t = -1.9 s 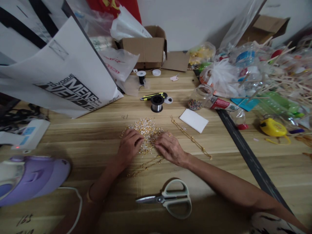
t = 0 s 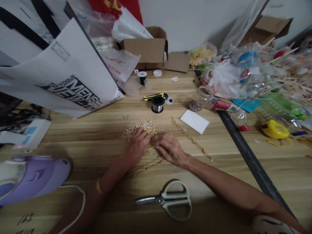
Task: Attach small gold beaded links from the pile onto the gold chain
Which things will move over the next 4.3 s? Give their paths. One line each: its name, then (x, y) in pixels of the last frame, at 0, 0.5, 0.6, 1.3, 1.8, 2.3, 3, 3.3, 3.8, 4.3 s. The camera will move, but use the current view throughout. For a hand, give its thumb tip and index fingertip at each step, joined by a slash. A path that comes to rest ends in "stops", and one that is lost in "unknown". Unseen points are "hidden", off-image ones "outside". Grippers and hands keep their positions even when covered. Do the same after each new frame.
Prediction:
left hand: (150, 139)/(150, 143) (148, 144)/(147, 145) (148, 145)/(147, 145) (151, 147)/(150, 146) (151, 148)/(150, 146) (150, 147)/(150, 145) (155, 150)/(154, 152) (154, 150)/(154, 152) (151, 146)/(151, 149) (151, 152)/(152, 154)

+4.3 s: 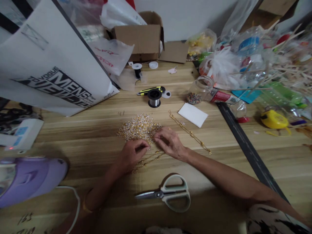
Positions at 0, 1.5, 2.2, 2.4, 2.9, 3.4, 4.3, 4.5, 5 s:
right hand: (156, 139)/(156, 141) (154, 147)/(152, 148) stops

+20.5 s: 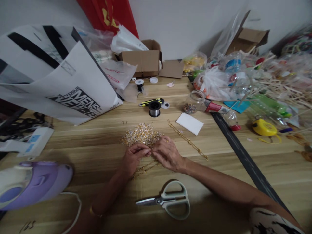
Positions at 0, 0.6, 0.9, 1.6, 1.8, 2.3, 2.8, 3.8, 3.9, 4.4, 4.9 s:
small gold beaded strand: (151, 151) (151, 152) (151, 151) (151, 151) (151, 151) (151, 151) (151, 151) (151, 150) (151, 150) (152, 148) (155, 141)
left hand: (149, 151)/(148, 150) (150, 152)/(149, 151) (149, 151)/(149, 150) (150, 151)/(149, 151) (150, 151)/(149, 151) (150, 152)/(150, 152) (149, 151)/(149, 151) (150, 150)/(149, 149) (150, 151)/(149, 149) (150, 151)/(149, 149) (138, 142)/(139, 142)
right hand: (155, 154)/(153, 154) (155, 154)/(153, 154) (154, 153)/(153, 154) (154, 153)/(153, 154) (154, 153)/(153, 153) (155, 153)/(152, 154) (154, 152)/(153, 153) (154, 152)/(153, 153) (155, 152)/(153, 154) (156, 149)/(155, 151) (157, 142)/(158, 144)

